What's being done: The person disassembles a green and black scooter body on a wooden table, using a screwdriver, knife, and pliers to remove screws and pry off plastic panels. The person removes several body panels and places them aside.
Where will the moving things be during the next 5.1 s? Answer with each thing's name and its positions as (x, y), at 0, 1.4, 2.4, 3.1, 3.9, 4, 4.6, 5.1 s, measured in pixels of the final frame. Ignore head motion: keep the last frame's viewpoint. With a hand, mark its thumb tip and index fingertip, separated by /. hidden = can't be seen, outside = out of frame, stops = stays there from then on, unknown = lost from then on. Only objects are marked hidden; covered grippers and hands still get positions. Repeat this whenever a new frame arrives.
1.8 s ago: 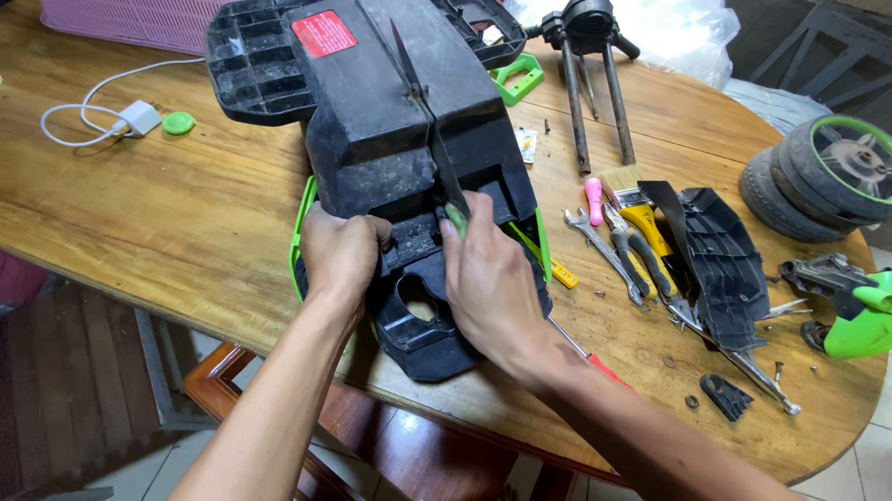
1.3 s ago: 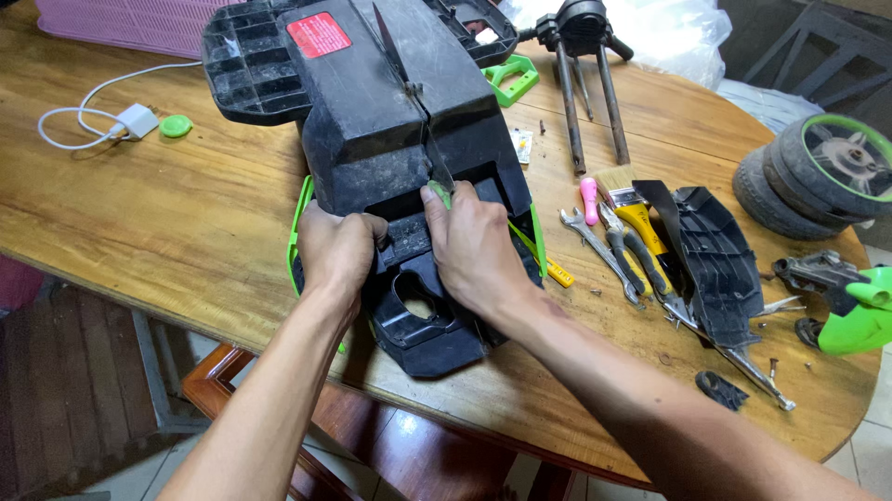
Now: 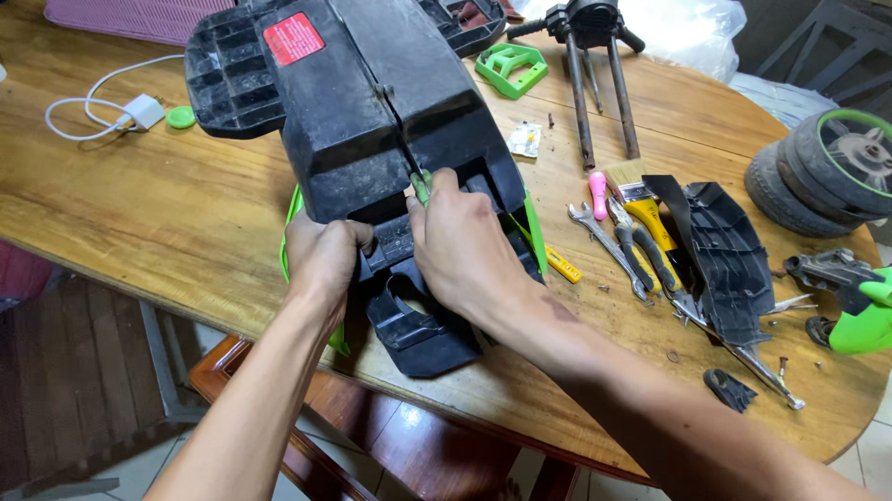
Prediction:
black and green scooter body: (394, 160) (404, 164) (412, 163) (398, 155) (416, 151) (419, 151) (421, 152) (402, 154)
green-handled knife: (410, 156) (567, 242) (567, 265) stops
left hand: (366, 233)/(361, 204) (372, 238)/(364, 209) (372, 234)/(367, 207) (353, 231)/(355, 221) (360, 215)/(359, 210) (364, 214)/(362, 206) (369, 213)/(367, 197) (352, 228)/(348, 194)
right hand: (413, 200)/(437, 205) (547, 251)/(559, 249) (487, 213)/(522, 182) (497, 197)/(522, 168) (484, 203)/(527, 186) (480, 211)/(526, 187) (516, 123)/(514, 140) (516, 40)/(498, 64)

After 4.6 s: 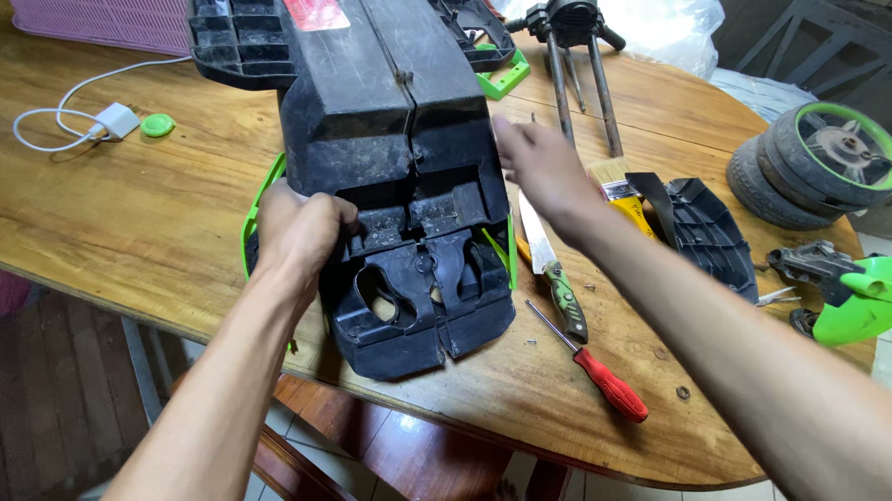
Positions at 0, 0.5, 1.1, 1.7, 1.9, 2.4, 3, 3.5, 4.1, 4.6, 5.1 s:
black and green scooter body: (400, 150) (380, 153) (377, 154) (385, 152) (394, 149) (414, 146) (410, 142) (424, 142) (429, 134) (448, 133) (439, 127)
left hand: (347, 214)/(346, 197) (331, 229)/(325, 195) (327, 247)/(331, 221) (331, 243)/(328, 227) (347, 244)/(348, 224) (377, 233)/(381, 212) (371, 216)/(373, 197) (394, 236)/(385, 235) (369, 247)/(383, 255) (347, 165)/(349, 156) (400, 191)/(376, 187)
right hand: (496, 118)/(496, 135) (493, 33)/(476, 58) (477, 33)/(450, 13) (455, 16)/(436, 38) (449, 18)/(426, 7) (455, 27)/outside (463, 197)/(527, 125) (470, 184)/(493, 95) (495, 163)/(484, 73) (546, 167)/(537, 80) (485, 168)/(501, 67)

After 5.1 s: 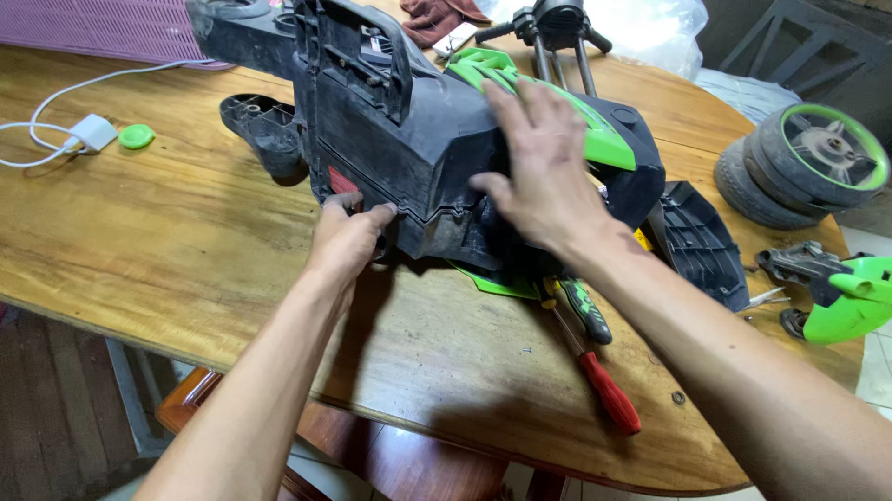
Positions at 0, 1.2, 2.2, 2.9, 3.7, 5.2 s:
black and green scooter body: (432, 139) (435, 144) (434, 148) (443, 145) (420, 146) (341, 163)
green-handled knife: (577, 299) (577, 299) (577, 299) (577, 299) (577, 299) (594, 254)
left hand: (392, 203)/(368, 199) (406, 209)/(413, 221) (409, 216)/(414, 218) (375, 163)/(385, 183) (386, 181)/(383, 185) (394, 225)/(386, 236)
right hand: (480, 181)/(496, 80) (421, 183)/(449, 219) (423, 216)/(456, 239) (443, 222)/(459, 256) (474, 211)/(489, 243) (580, 267)/(593, 251)

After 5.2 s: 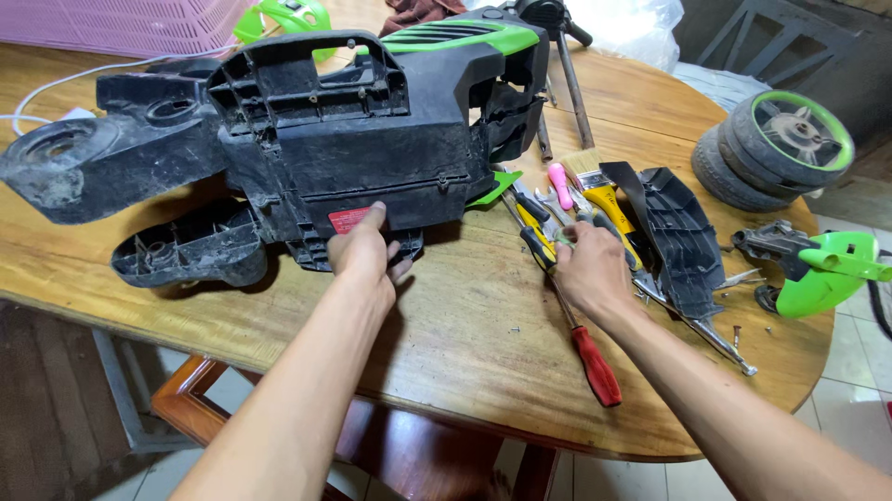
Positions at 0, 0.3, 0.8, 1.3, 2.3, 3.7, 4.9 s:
black and green scooter body: (328, 146) (332, 140) (334, 137) (333, 139) (336, 137) (344, 132) (346, 132)
green-handled knife: (564, 223) (570, 237) (571, 233) (608, 237) (483, 183) (400, 198) (395, 195)
left hand: (379, 204)/(373, 217) (377, 219)/(369, 229) (336, 220)/(337, 226) (332, 208)/(333, 214) (284, 211)/(285, 221) (278, 181)/(273, 181) (257, 240)/(252, 221)
right hand: (558, 244)/(571, 229) (579, 279)/(607, 262) (589, 270)/(623, 261) (619, 249)/(633, 260) (540, 190)/(510, 166) (451, 220)/(437, 183) (436, 231)/(424, 190)

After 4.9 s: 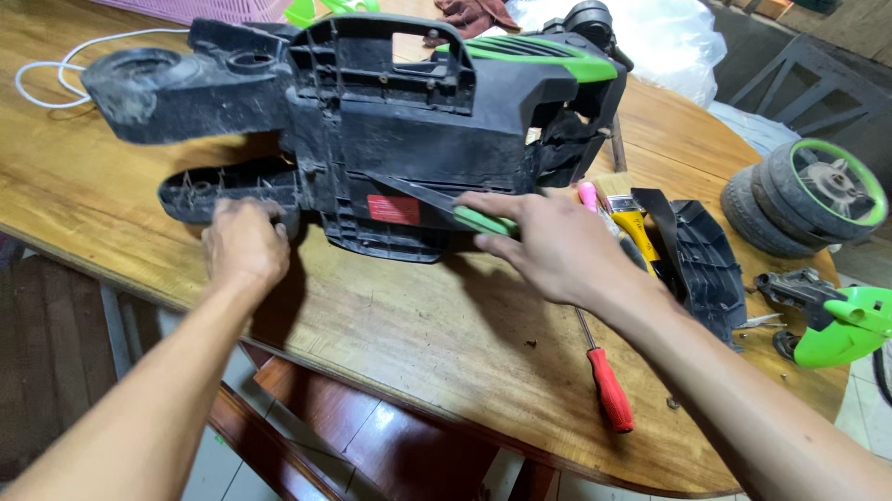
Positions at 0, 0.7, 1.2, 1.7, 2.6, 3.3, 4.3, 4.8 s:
black and green scooter body: (383, 132) (398, 155) (403, 153) (398, 151) stops
green-handled knife: (449, 207) (502, 235) (518, 247) (501, 252) (449, 223) (439, 258) (475, 272) (451, 260)
left hand: (282, 232)/(278, 212) (347, 271)/(350, 268) (358, 272)/(356, 258) stops
right hand: (476, 246)/(466, 202) (528, 272)/(521, 229) (550, 292)/(539, 246) (533, 299)/(513, 249) (469, 260)/(451, 218) (446, 305)/(439, 253) (504, 330)/(495, 280) (471, 310)/(464, 264)

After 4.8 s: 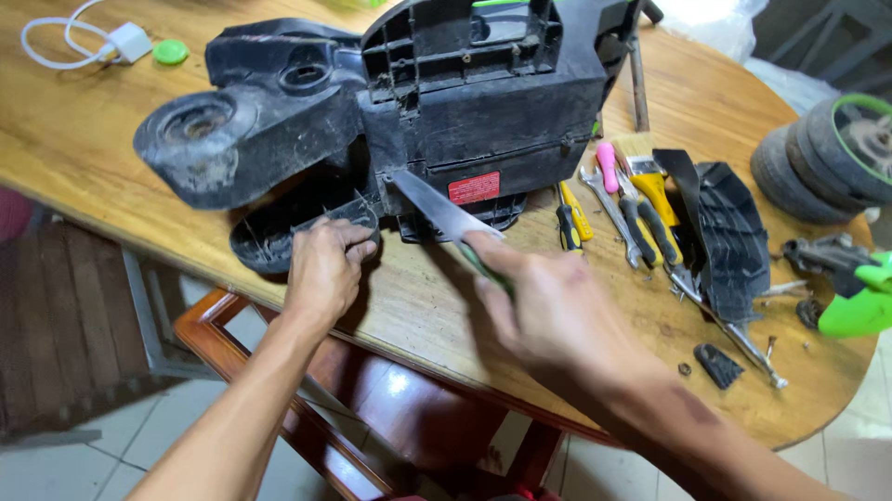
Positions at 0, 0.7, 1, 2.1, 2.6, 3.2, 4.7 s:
green-handled knife: (463, 231) (469, 219) (471, 219) (477, 243) (533, 286) (563, 277) (519, 269)
left hand: (361, 246)/(367, 228) (358, 248)/(366, 231) (362, 248)/(367, 234) (366, 244)/(367, 229) (369, 242)/(365, 227) (390, 203)/(353, 179) (391, 207)/(363, 198)
right hand: (484, 283)/(476, 236) (483, 246)/(470, 204) (481, 248)/(473, 206) (508, 296)/(510, 236) (560, 322)/(577, 310) (590, 308)/(606, 297) (532, 240)/(549, 202)

